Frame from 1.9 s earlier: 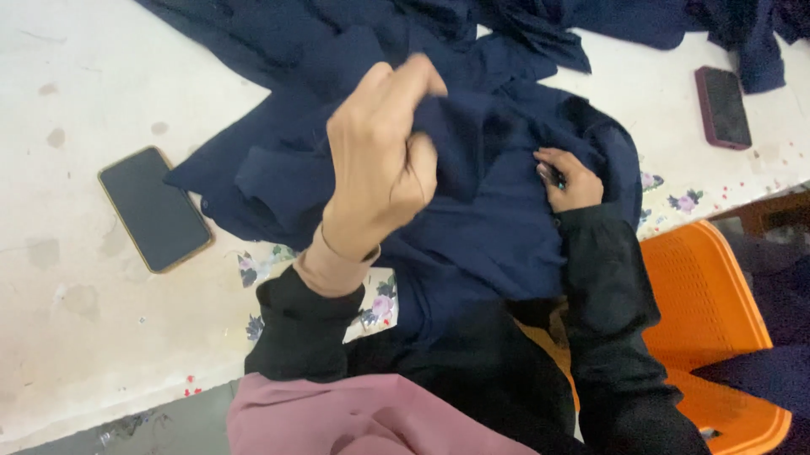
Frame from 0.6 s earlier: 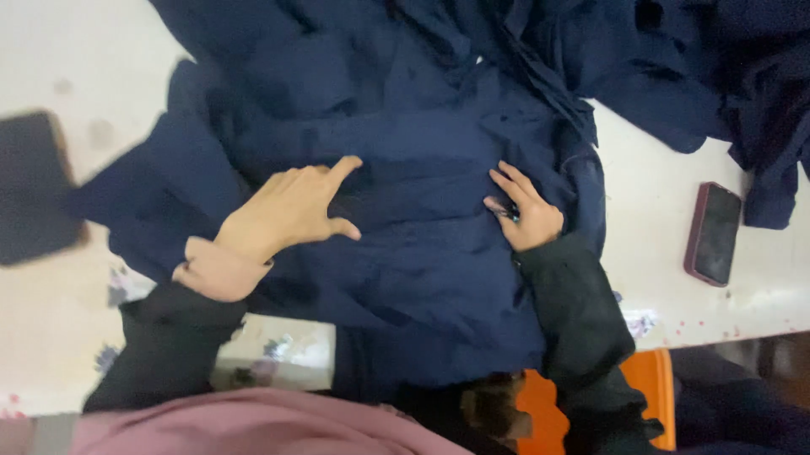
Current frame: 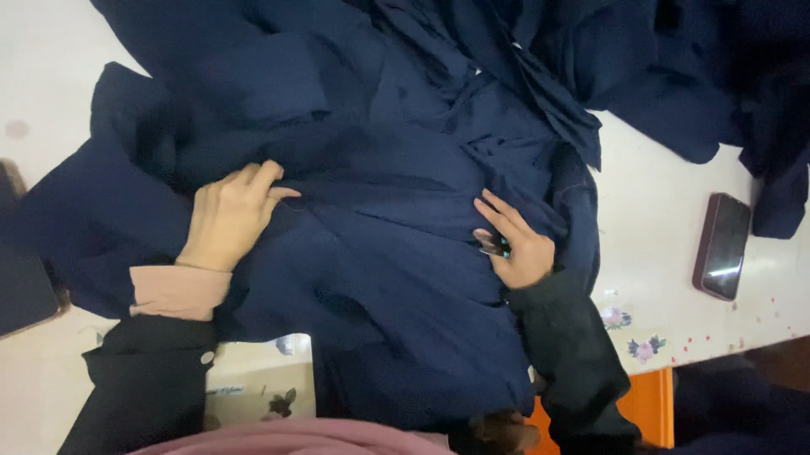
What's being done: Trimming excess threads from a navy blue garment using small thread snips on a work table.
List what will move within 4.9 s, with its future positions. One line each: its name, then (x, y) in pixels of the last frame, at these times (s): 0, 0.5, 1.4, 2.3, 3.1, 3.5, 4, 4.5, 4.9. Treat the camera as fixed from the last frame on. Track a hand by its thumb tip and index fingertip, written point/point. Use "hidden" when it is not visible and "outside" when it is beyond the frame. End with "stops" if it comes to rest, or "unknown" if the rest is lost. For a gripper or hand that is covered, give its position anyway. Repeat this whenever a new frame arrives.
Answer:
navy blue shirt: (367, 240) (386, 240) (387, 279) (446, 368) (401, 295) (412, 416) (401, 362) (351, 393) (369, 404)
small thread snips: (494, 248) (508, 244) (546, 335) (704, 397) (524, 365) (596, 383) (808, 305) (504, 317) (545, 319)
left hand: (295, 192)/(277, 179) (296, 200)/(268, 188) (257, 255)/(248, 241) (55, 28)/outside (429, 336)/(447, 324) (497, 435)/(445, 432) (40, 270)/(8, 198) (359, 323)/(275, 215) (401, 380)/(372, 292)
right hand: (477, 230)/(471, 206) (491, 229)/(487, 200) (508, 325)/(516, 315) (675, 353)/(709, 344) (489, 344)/(495, 326) (530, 342)/(524, 331) outside/(766, 224) (413, 293)/(420, 276) (459, 298)/(458, 285)

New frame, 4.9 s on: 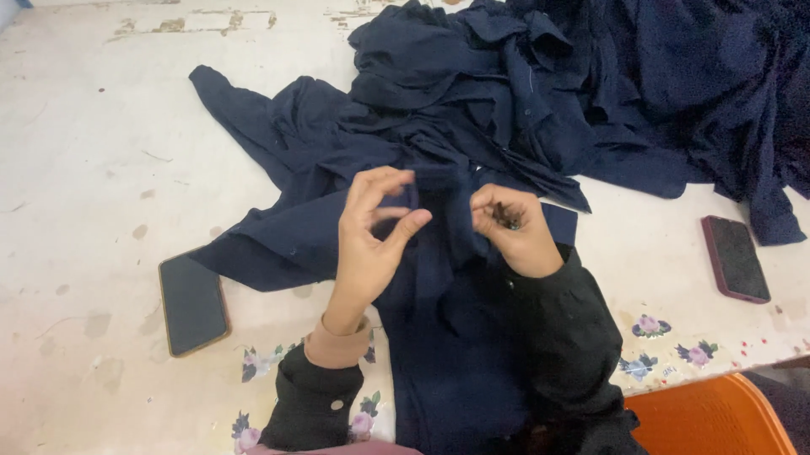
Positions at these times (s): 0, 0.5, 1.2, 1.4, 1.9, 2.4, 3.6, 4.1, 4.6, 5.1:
navy blue shirt: (424, 265) (433, 265) (433, 256) (445, 263) (440, 271) (442, 272) (437, 261) (444, 261) (431, 268) (441, 266)
small thread snips: (505, 216) (509, 229) (555, 223) (527, 247) (491, 250) (486, 247) (491, 249) (504, 241) (518, 234) (542, 202)
left hand: (431, 210)/(415, 175) (439, 229)/(435, 237) (412, 220)/(402, 215) (445, 234)/(439, 232) (456, 247)/(456, 243) (449, 242)/(450, 237) (431, 249)/(443, 258) (445, 254)/(448, 259) (360, 203)/(371, 199) (441, 217)/(431, 209)
right hand: (460, 214)/(459, 209) (463, 225)/(462, 215) (502, 216)/(497, 201) (468, 259)/(488, 198) (462, 242)/(468, 224) (460, 236)/(467, 223) (462, 256)/(476, 219) (460, 255)/(490, 169) (473, 251)/(477, 230) (504, 191)/(504, 191)

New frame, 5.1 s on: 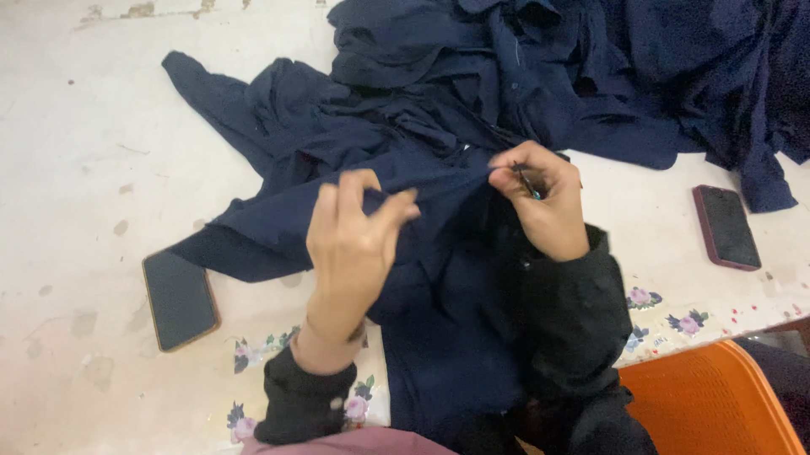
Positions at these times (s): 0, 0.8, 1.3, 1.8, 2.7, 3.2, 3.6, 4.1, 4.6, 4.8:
navy blue shirt: (424, 253) (419, 259) (421, 272) (426, 271) (416, 256) (430, 259) (440, 253) (423, 261) (380, 264) (387, 273)
small thread snips: (526, 182) (541, 190) (529, 208) (508, 249) (532, 184) (532, 191) (605, 193) (507, 205) (484, 223) (463, 185)
left hand: (420, 203)/(410, 194) (312, 176)/(325, 174) (456, 231)/(465, 226) (446, 230)/(454, 232) (337, 188)/(343, 207) (334, 206)/(348, 239) (389, 193)/(409, 187) (435, 212)/(406, 150) (337, 183)/(317, 190) (308, 213)/(309, 216)
right hand: (487, 172)/(487, 172) (494, 208)/(498, 203) (478, 208)/(468, 215) (446, 218)/(449, 215) (489, 179)/(488, 178) (491, 200)/(491, 188) (599, 141)/(587, 131) (460, 205)/(466, 215) (443, 248)/(457, 239) (436, 188)/(430, 180)

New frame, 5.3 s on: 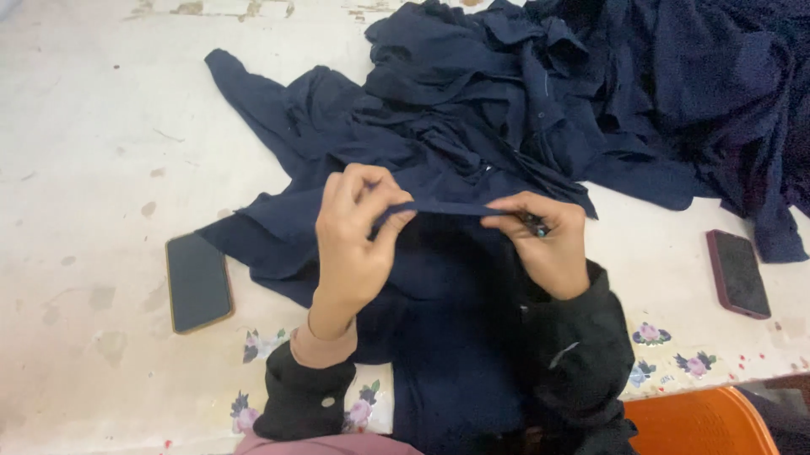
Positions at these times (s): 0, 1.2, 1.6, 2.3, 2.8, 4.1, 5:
navy blue shirt: (418, 265) (420, 294) (437, 304) (420, 296) (430, 304) (431, 296) (418, 292)
small thread snips: (533, 224) (573, 333) (590, 349) (636, 370) (666, 381) (606, 371) (607, 396)
left hand: (414, 203)/(409, 206) (515, 288)/(511, 304) (485, 244)/(463, 249) (551, 359)/(527, 281) (536, 304)/(530, 313) (552, 315)/(536, 327) (529, 340)/(503, 356)
right hand: (488, 212)/(484, 204) (510, 333)/(522, 323) (531, 347)/(535, 339) (582, 331)/(588, 342) (623, 359)/(621, 363) (569, 331)/(558, 349) (572, 357)/(574, 346)

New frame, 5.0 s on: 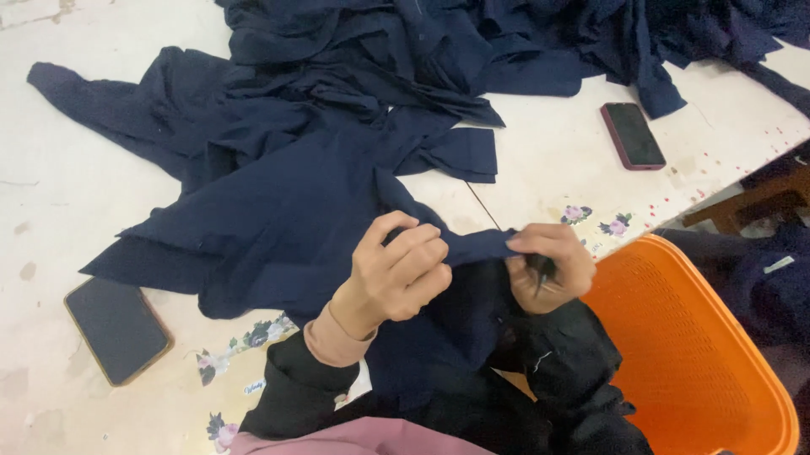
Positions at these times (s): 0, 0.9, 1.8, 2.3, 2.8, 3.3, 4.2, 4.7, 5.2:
navy blue shirt: (342, 246) (336, 245) (359, 241) (368, 233) (342, 241) (347, 242) (341, 243) stops
small thread snips: (542, 272) (575, 266) (635, 256) (563, 310) (569, 280) (561, 313) (504, 285) (501, 284) (526, 298)
left hand: (450, 248)/(440, 273) (407, 247)/(403, 290) (411, 239)/(415, 274) (424, 279)/(425, 309) (408, 270)/(425, 293) (414, 267)/(434, 283) (424, 258)/(431, 293) (420, 257)/(431, 296) (463, 252)/(442, 279)
right hand: (504, 251)/(505, 241) (565, 232)/(561, 262) (594, 233)/(604, 233) (500, 298)/(491, 270) (547, 291)/(531, 283) (517, 262)/(524, 268) (494, 286)/(485, 272) (493, 285)/(483, 271) (478, 265)/(470, 289)

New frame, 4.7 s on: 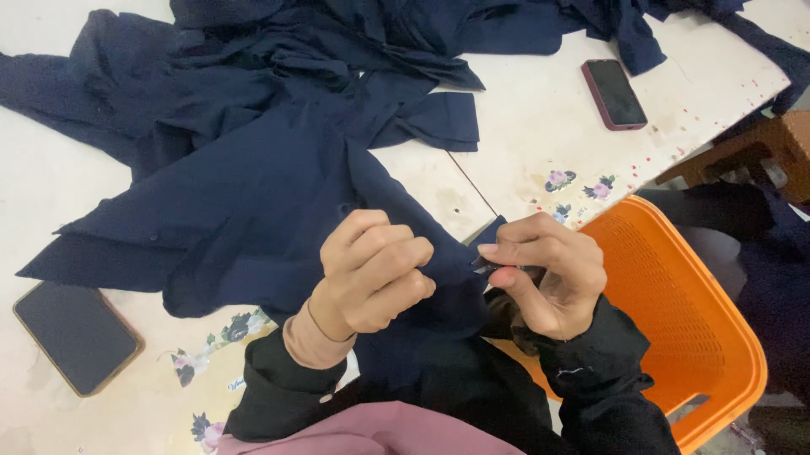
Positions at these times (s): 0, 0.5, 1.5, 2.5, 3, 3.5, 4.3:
navy blue shirt: (316, 234) (315, 229) (313, 223) (332, 252) (346, 241) (317, 246) (236, 220)
small thread snips: (499, 267) (525, 279) (529, 301) (598, 213) (531, 216) (534, 221) (409, 185)
left hand: (411, 243)/(424, 284) (459, 236)/(434, 265) (401, 254)/(408, 290) (243, 123)/(246, 171) (349, 177)/(371, 176) (429, 212)/(393, 156) (321, 193)/(317, 202)
right hand: (491, 269)/(478, 254) (472, 247)/(464, 272) (478, 257)/(476, 262) (561, 201)/(573, 236) (478, 216)/(486, 221) (471, 220)/(471, 209) (350, 196)/(340, 169)

